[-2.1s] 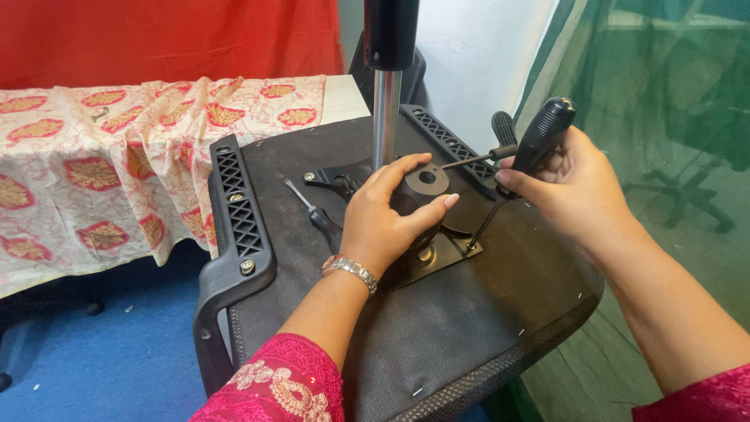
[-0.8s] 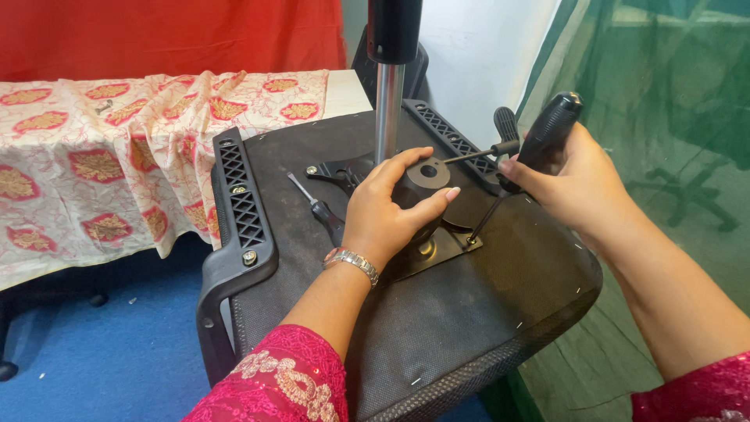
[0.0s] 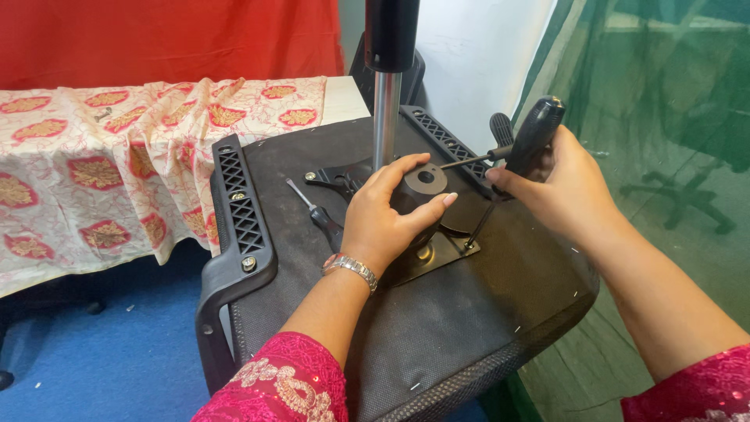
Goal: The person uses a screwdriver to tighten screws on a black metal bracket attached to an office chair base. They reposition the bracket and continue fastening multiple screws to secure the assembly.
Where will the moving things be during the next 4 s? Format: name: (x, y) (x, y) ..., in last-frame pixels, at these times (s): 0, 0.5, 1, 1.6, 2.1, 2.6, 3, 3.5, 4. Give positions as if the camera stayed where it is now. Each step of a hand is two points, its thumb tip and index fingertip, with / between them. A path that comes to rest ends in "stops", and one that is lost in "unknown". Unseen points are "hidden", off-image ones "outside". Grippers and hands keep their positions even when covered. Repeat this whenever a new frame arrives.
right hand: (497, 177)/(525, 148) (499, 167)/(516, 144) (497, 176)/(512, 141) (494, 180)/(503, 143) (497, 180)/(507, 146) (496, 181)/(506, 151) (495, 181)/(498, 141) (491, 177)/(498, 142) (499, 183)/(505, 146)

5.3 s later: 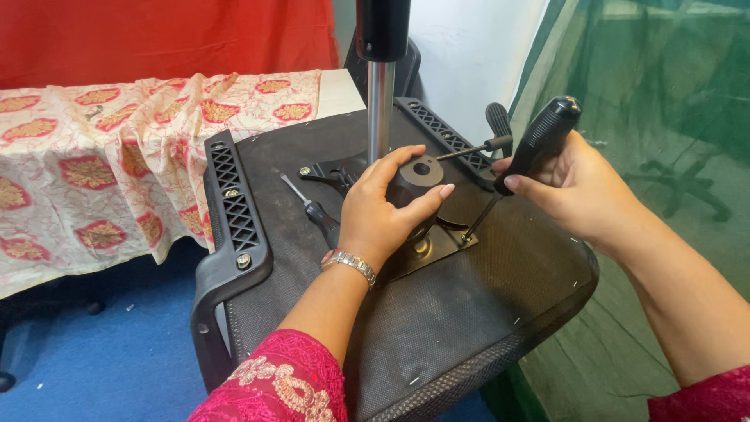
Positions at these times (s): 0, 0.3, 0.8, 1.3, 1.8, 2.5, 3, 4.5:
large black-handled screwdriver: (523, 161) (527, 155) (521, 155) (535, 157) (577, 197) (533, 229) (500, 249) (450, 280)
upturned black office chair: (400, 252) (400, 252) (400, 252) (400, 252) (400, 252) (400, 252) (392, 254) (360, 247)
left hand: (446, 191)/(418, 149) (446, 191)/(418, 149) (446, 191)/(419, 149) (443, 188)/(418, 147) (411, 193)/(385, 149) (331, 255)/(326, 231) (418, 237)/(371, 174) (368, 221)/(352, 182)
right hand: (513, 179)/(522, 146) (510, 170)/(550, 149) (505, 173)/(524, 142) (514, 165)/(558, 150) (557, 180)/(559, 188) (517, 213)/(517, 207) (475, 246)/(481, 218) (407, 284)/(420, 239)

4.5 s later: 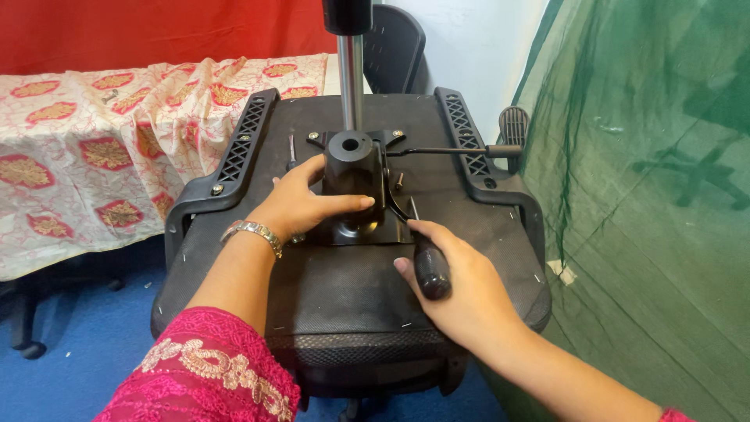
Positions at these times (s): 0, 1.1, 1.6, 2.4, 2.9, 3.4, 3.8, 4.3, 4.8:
large black-handled screwdriver: (428, 254) (450, 248) (450, 257) (459, 241) (460, 250) stops
small metal screw: (400, 181) (400, 181) hidden hidden hidden (485, 212) (494, 217) (485, 227) (486, 230)
left hand: (364, 204)/(351, 167) (361, 181)/(305, 132) (421, 214)/(422, 208) (405, 198)/(407, 193) (457, 197)/(449, 195) (480, 214)/(474, 210) (478, 239)/(469, 209) (475, 247)/(474, 210) (476, 247)/(476, 211)
right hand: (400, 266)/(415, 223) (425, 267)/(430, 224) (423, 272)/(431, 229) (458, 268)/(438, 221) (475, 232)/(481, 209) (491, 218)/(489, 205) (508, 215)/(504, 203) (496, 227)/(490, 215) (499, 227)/(493, 219)

